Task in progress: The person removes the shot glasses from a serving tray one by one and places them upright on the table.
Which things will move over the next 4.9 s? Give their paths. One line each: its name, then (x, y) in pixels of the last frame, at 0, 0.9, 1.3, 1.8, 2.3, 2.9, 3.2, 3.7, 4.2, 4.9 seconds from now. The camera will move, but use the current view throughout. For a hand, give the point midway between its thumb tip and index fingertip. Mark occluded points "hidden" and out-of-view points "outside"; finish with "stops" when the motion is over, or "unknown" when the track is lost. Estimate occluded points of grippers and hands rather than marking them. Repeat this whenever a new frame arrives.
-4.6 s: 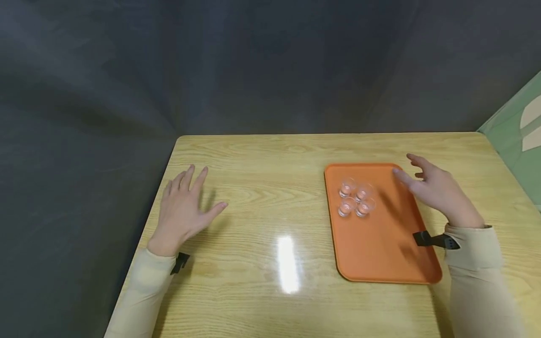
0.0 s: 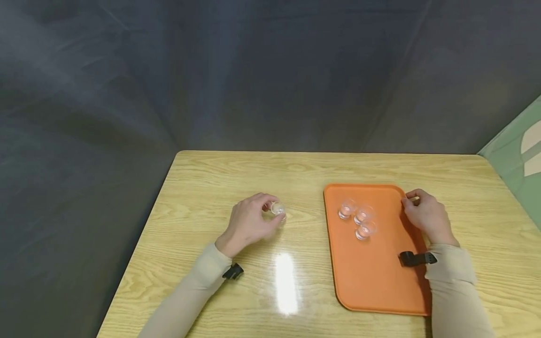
clear shot glass: (277, 209) (221, 198) (214, 198) stops
left hand: (288, 209) (230, 195) (221, 194) (222, 193) (223, 188) (250, 187) (267, 189) (298, 194) (328, 203) (363, 221)

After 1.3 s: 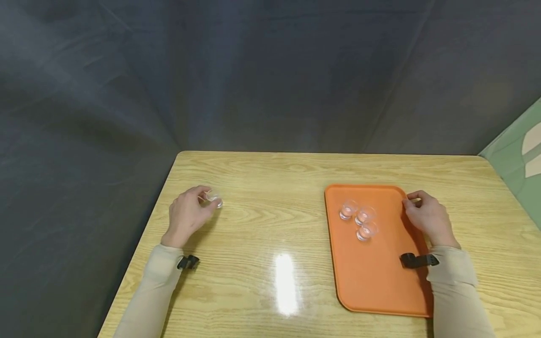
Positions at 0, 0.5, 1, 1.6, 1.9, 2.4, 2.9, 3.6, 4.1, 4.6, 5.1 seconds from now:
left hand: (222, 195) (223, 193) (224, 188) (251, 188) (268, 190) (300, 195) (329, 204) (364, 221) (377, 229) (380, 229) (379, 238)

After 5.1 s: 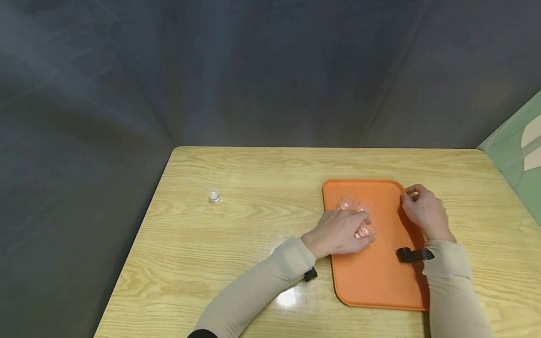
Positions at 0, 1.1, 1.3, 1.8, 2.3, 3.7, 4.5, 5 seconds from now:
clear shot glass: (365, 230) (357, 223) (352, 219) (339, 211) (323, 204) (262, 198) (228, 202) (216, 200)
left hand: (377, 234) (368, 227) (363, 222) (350, 212) (337, 205) (274, 196) (240, 201) (227, 198)

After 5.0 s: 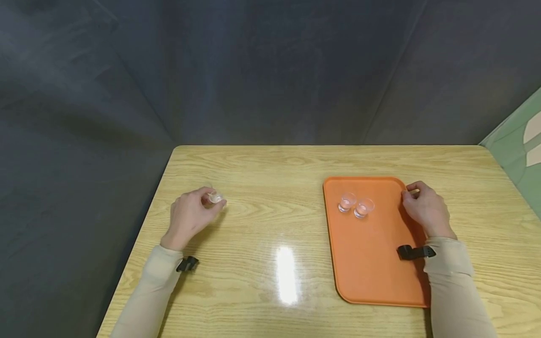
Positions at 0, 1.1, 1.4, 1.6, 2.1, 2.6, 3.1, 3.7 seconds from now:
left hand: (227, 197) (223, 190) (227, 189) (231, 189) (251, 193) (276, 194) (309, 197) (333, 204)

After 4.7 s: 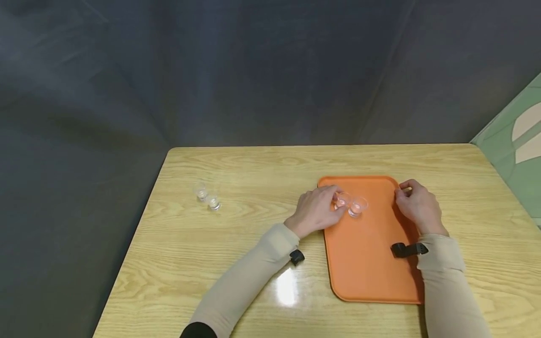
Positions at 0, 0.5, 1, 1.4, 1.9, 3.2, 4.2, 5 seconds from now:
clear shot glass: (341, 201) (341, 200) (337, 200) (327, 197) (310, 192) (247, 211) (200, 215) (199, 207)
left hand: (351, 198) (352, 199) (346, 198) (337, 197) (319, 192) (254, 207) (205, 211) (204, 202)

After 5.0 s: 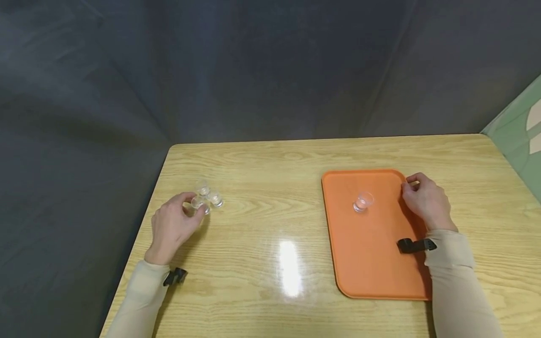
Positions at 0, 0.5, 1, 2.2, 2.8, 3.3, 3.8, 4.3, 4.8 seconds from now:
left hand: (206, 200) (205, 198) (223, 195) (301, 200) (339, 196) (358, 197) (366, 195) (372, 196) (372, 197)

